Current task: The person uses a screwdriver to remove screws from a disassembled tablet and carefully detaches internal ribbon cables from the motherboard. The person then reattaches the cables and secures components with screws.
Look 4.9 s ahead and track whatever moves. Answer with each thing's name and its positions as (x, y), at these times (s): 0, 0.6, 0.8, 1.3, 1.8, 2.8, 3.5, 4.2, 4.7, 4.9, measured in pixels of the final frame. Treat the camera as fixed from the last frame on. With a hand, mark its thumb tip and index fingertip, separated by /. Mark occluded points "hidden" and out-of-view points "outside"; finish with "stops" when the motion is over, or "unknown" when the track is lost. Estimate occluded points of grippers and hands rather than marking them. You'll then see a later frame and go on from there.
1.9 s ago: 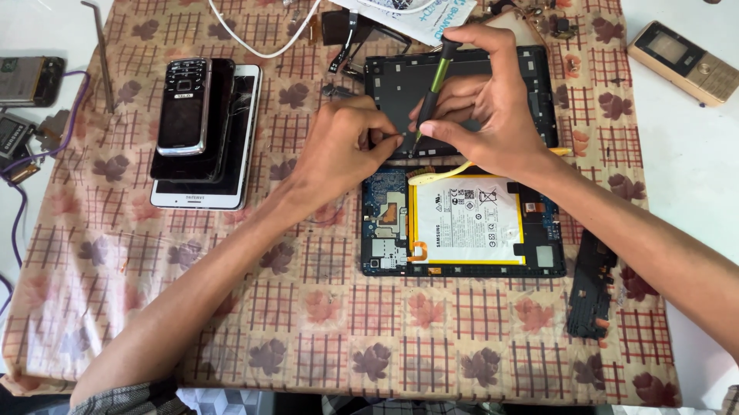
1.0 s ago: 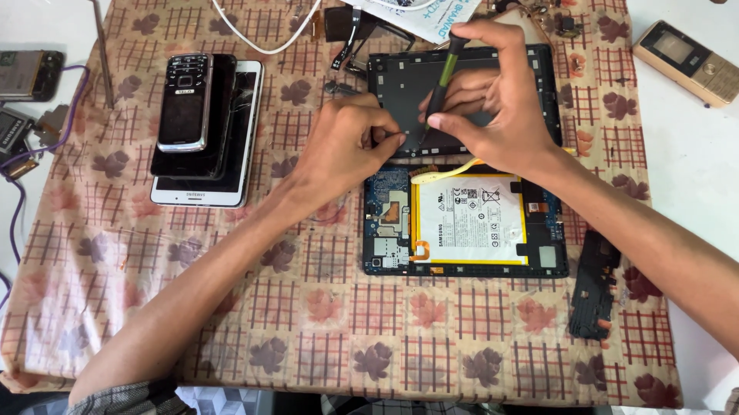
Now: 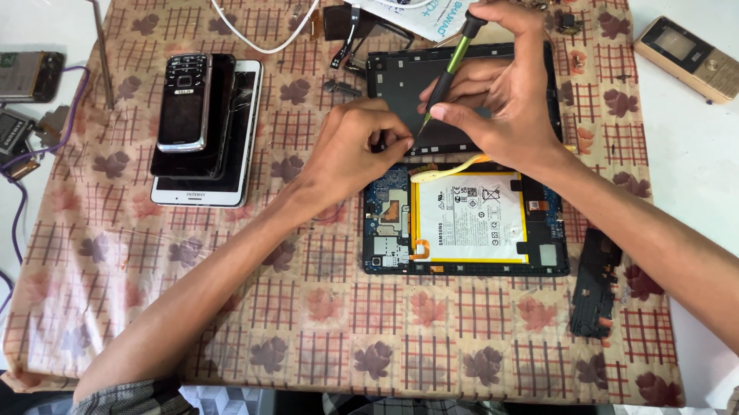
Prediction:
green and black screwdriver: (449, 71) (458, 64) (460, 62) (456, 62) (443, 77) (469, 55) (466, 60) stops
left hand: (404, 145)/(406, 138) (398, 140)/(404, 131) (401, 142)/(412, 124) (412, 141)/(412, 131) (395, 133)/(399, 128) (417, 141)/(406, 127) (412, 136)/(408, 129) stops
right hand: (438, 101)/(479, 28) (442, 95)/(489, 15) (441, 94)/(492, 5) (438, 95)/(487, 14) (432, 106)/(469, 32) (446, 79)/(519, 15) (440, 89)/(510, 22) stops

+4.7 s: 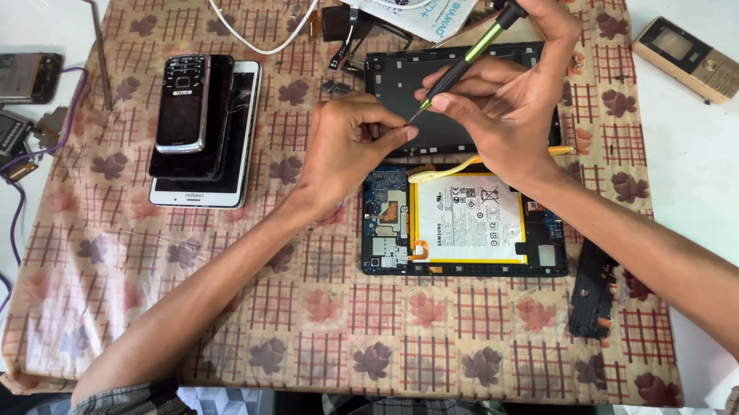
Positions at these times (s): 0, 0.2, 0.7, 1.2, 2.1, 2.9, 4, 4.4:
green and black screwdriver: (464, 61) (464, 63) (466, 59) (475, 55) (461, 72) (462, 74) (394, 206) (398, 195)
left hand: (409, 136)/(406, 128) (410, 137)/(405, 128) (407, 133)/(405, 124) (400, 135)/(403, 119) (406, 137)/(392, 53) (404, 136)/(398, 61) (383, 212)/(407, 183) (370, 226)/(414, 153)
right hand: (437, 92)/(510, 24) (436, 94)/(509, 26) (439, 94)/(513, 21) (450, 82)/(530, 15) (440, 101)/(511, 29) (440, 101)/(509, 31) (396, 233)/(401, 166) (398, 221)/(416, 159)

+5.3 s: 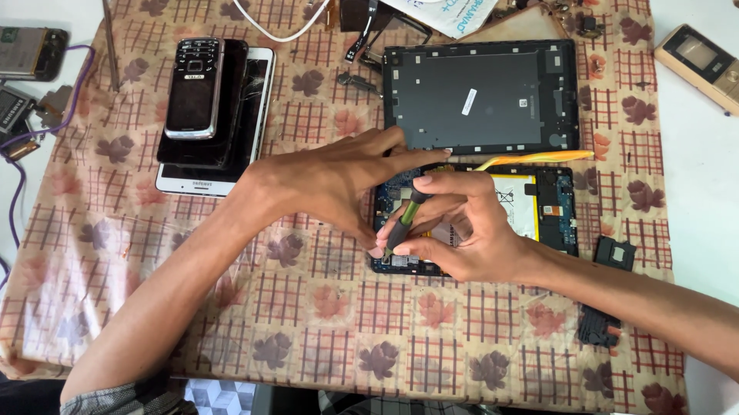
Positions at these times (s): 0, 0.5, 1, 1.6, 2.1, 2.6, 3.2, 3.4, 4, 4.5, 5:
green and black screwdriver: (405, 219) (417, 210) (417, 220) (414, 228) (405, 261) (404, 270) (404, 257) (393, 274) (398, 272) (395, 259) (394, 292)
right hand: (400, 247)/(419, 184) (415, 237)/(438, 165) (416, 251)/(428, 183) (411, 255)/(423, 197) (398, 280)/(395, 277) (403, 277)/(387, 297) (411, 263)/(401, 254) (405, 275)/(400, 286) (393, 288)/(385, 281) (402, 291)/(396, 268) (410, 280)/(378, 298)

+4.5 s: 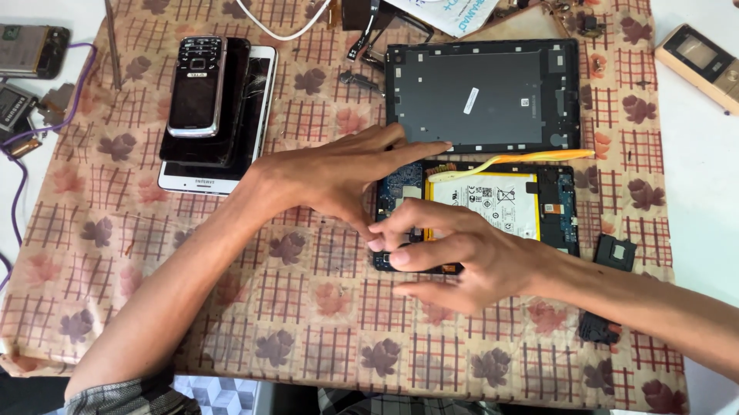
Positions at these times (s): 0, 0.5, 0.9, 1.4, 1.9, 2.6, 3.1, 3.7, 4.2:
green and black screwdriver: (397, 256) (395, 288) (393, 256) (406, 267) (390, 263) (393, 270) (396, 248) (410, 243) (403, 267)
left hand: (366, 257)/(446, 145) (364, 255)/(437, 144) (365, 254)/(440, 143) (363, 254)/(435, 145) (366, 253)/(452, 140) (363, 250)/(445, 141) (366, 239)/(442, 138) (376, 206)/(441, 135) (372, 188)/(445, 132)
right hand: (403, 288)/(398, 264) (411, 277)/(380, 295) (412, 259)/(385, 266) (392, 289)/(387, 286) (406, 290)/(389, 286) (414, 293)/(403, 292) (402, 268)/(382, 242) (393, 277)/(390, 259) (396, 282)/(387, 276)

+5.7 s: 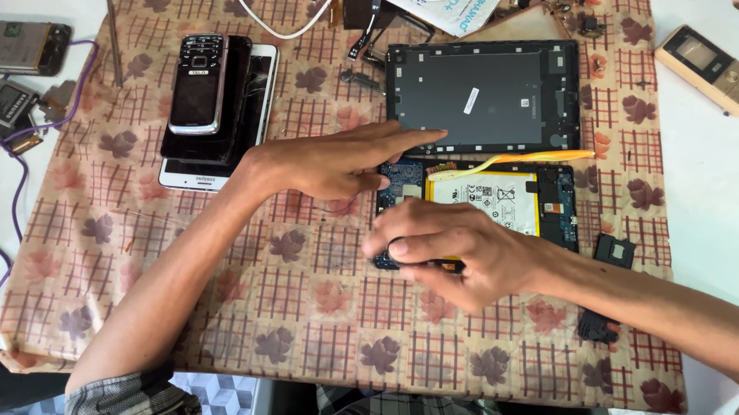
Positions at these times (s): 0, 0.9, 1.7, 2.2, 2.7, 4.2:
green and black screwdriver: (396, 249) (403, 241) (403, 228) (487, 76) (466, 99) (491, 87)
left hand: (371, 188)/(441, 133) (369, 186)/(439, 135) (373, 184)/(451, 125) (387, 171)/(431, 109) (390, 168)/(431, 113) (423, 146)/(425, 135)
right hand: (409, 275)/(402, 250) (403, 278)/(399, 222) (399, 257)/(386, 235) (465, 99)/(528, 32) (452, 125)/(493, 60) (464, 109)/(541, 45)

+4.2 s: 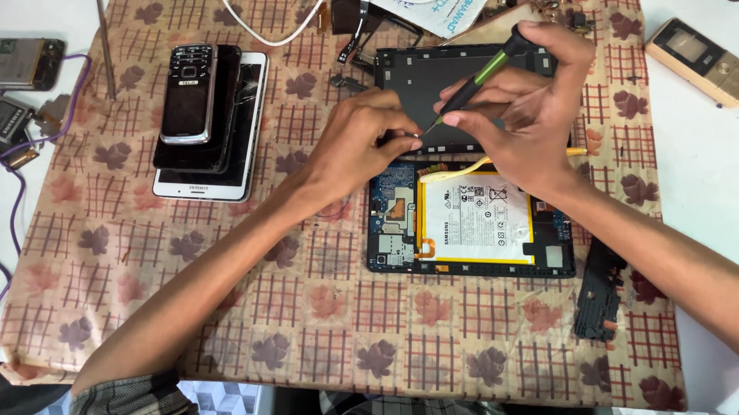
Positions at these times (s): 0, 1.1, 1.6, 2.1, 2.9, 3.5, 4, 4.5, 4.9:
green and black screwdriver: (476, 85) (470, 94) (470, 93) (470, 92) (471, 92) (496, 74) (510, 78) (515, 76) (520, 72)
right hand: (452, 108)/(521, 42) (448, 119)/(512, 56) (447, 121)/(513, 57) (448, 119)/(514, 52) (449, 117)/(522, 47) (461, 101)/(557, 22) (474, 107)/(622, 18) (484, 100)/(652, 29) (491, 98)/outside

